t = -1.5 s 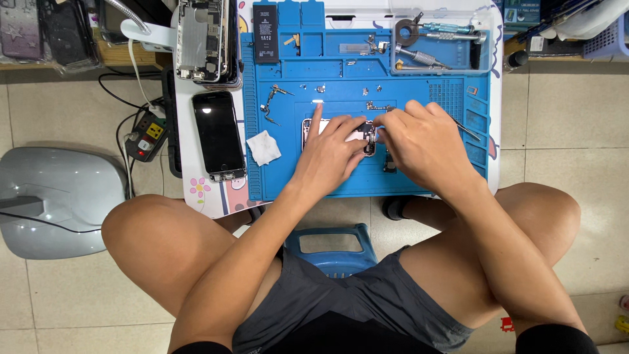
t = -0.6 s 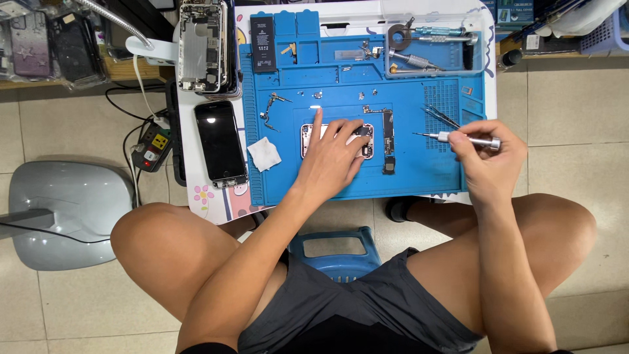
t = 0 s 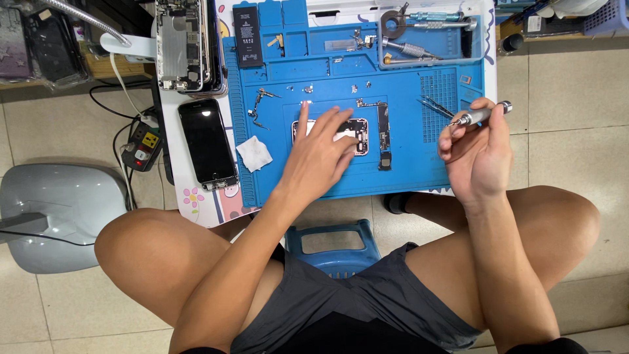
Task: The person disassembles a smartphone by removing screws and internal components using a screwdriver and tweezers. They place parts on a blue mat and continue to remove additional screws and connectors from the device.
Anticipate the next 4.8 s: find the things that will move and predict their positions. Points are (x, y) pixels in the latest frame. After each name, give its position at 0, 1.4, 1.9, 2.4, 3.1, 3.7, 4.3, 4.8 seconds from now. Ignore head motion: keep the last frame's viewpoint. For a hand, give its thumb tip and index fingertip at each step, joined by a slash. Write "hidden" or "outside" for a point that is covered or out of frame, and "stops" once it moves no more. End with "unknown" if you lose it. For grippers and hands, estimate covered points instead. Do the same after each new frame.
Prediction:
silver precision screwdriver: (479, 116) (420, 135) (421, 152) (413, 150) (413, 146) (414, 130) (372, 147) (372, 147)
left hand: (352, 151)/(356, 143) (357, 150)/(362, 154) (356, 148)/(361, 150) (356, 147)/(361, 145) (358, 147)/(364, 144) (349, 138)/(358, 134) (308, 118)/(348, 105) (312, 124)/(353, 108)
right hand: (500, 107)/(474, 109) (404, 136)/(405, 130) (392, 153)/(403, 141) (386, 151)/(397, 140) (387, 147)/(396, 137) (395, 130)/(399, 126) (352, 149)/(361, 141) (354, 149)/(362, 140)

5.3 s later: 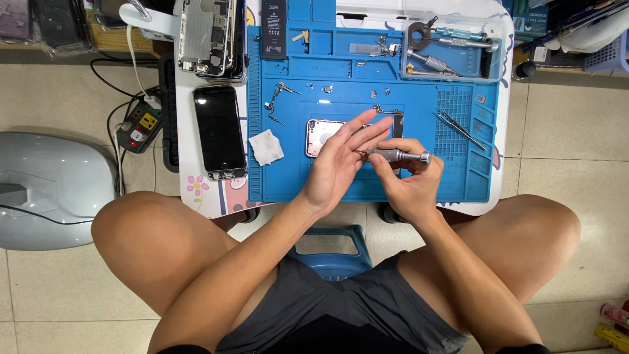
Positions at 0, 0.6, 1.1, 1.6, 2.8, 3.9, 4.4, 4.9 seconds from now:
silver precision screwdriver: (391, 155) (412, 141) (382, 144) (379, 143) (378, 144) (488, 113) (499, 107) (492, 104)
left hand: (343, 129)/(375, 110) (338, 113)/(342, 101) (339, 147)/(341, 145) (343, 146)/(342, 146) (345, 149)/(343, 146) (347, 147)/(348, 146) (358, 135)/(364, 146) (358, 131)/(367, 139)
right hand: (372, 155)/(381, 147) (395, 138)/(401, 132) (369, 142)/(373, 137) (365, 144)/(368, 138) (364, 145)/(368, 138) (470, 100)/(471, 94) (493, 105)/(507, 99) (487, 106)/(506, 98)

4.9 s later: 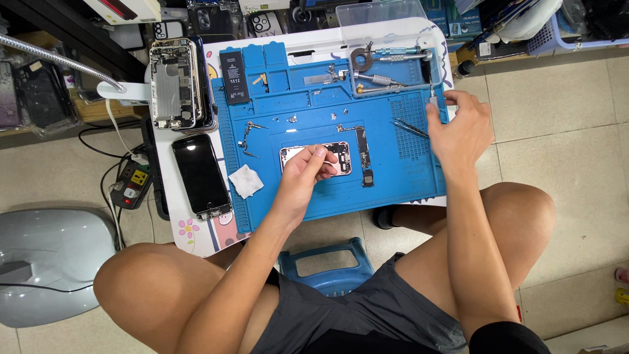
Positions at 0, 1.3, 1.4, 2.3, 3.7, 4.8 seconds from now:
metal tweezers: (414, 130) (415, 161) (419, 159) (398, 181) (383, 183) (407, 166)
left hand: (322, 151)/(332, 155) (337, 161)/(349, 164) (337, 162)/(349, 167) (344, 163)/(352, 165) (334, 168)/(343, 169) (341, 175)/(347, 146)
right hand: (432, 106)/(446, 97) (396, 166)/(399, 158) (399, 165)/(400, 157) (367, 172)/(373, 174) (358, 177)/(361, 179) (383, 158)/(385, 159)

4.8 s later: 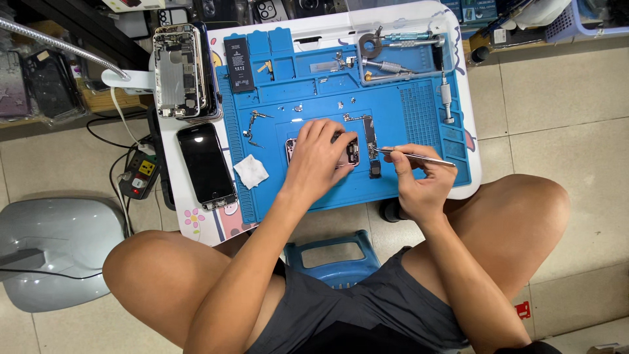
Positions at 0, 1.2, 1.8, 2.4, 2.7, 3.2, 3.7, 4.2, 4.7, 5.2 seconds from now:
pink phone rear housing: (322, 151) (335, 178) (342, 198) (345, 203) stops
metal tweezers: (416, 156) (436, 181) (398, 183) (397, 183) (393, 186) (389, 189) (385, 187) (384, 191) (384, 195) (396, 195)
left hand: (347, 167)/(353, 135) (355, 166)/(341, 141) (356, 176)/(342, 143) (346, 172)/(354, 160) (346, 171)/(354, 159) (345, 174)/(353, 160) (346, 175)/(354, 162) (349, 171)/(353, 162) (347, 171)/(352, 164) (345, 166)/(348, 157)
right hand: (390, 148)/(393, 149) (403, 167)/(409, 168) (377, 173)/(382, 174) (375, 176)/(381, 177) (370, 178)/(377, 180) (368, 178)/(373, 181) (367, 179)/(372, 180) (365, 184)/(369, 185) (364, 181)/(364, 184) (370, 183)/(373, 183)

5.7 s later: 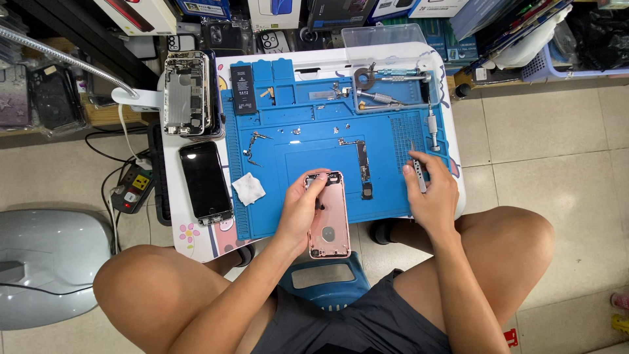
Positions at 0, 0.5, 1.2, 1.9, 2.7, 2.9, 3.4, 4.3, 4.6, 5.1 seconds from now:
pink phone rear housing: (328, 214) (328, 212) (334, 196) (318, 163) (315, 170) stops
silver precision screwdriver: (432, 126) (432, 126) (432, 126) (432, 126) (416, 134) (389, 148) (367, 160) (357, 161) stops
metal tweezers: (419, 170) (405, 168) (404, 151) stops
left hand: (325, 178)/(331, 173) (318, 171)/(333, 168) (325, 167)/(316, 152) (327, 185)/(326, 143) (326, 192)/(327, 150) (320, 192)/(322, 155) (334, 183)/(332, 164) (339, 182)/(337, 173) stops
right hand: (408, 164)/(410, 155) (398, 180)/(401, 164) (359, 176)/(355, 175) (439, 124)/(449, 119) (420, 140)/(424, 125) (390, 142)/(392, 139) (361, 153)/(368, 155) (355, 155)/(362, 158) stops

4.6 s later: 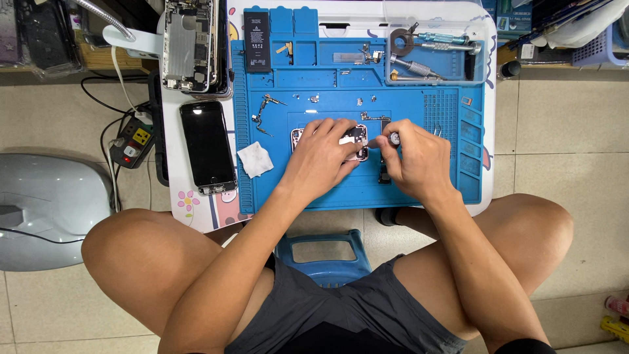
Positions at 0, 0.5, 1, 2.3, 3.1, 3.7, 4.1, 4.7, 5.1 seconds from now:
silver precision screwdriver: (380, 142) (381, 141) (380, 144) (369, 138) (371, 140) (372, 143) (378, 145) (438, 127) (455, 97)
right hand: (380, 135)/(387, 137) (380, 136)/(388, 138) (376, 135)/(381, 131) (369, 131)/(370, 128) (373, 132)/(369, 129) (375, 132)/(374, 129) (383, 133)/(380, 127) (459, 107)/(446, 106) (467, 99)/(465, 98)

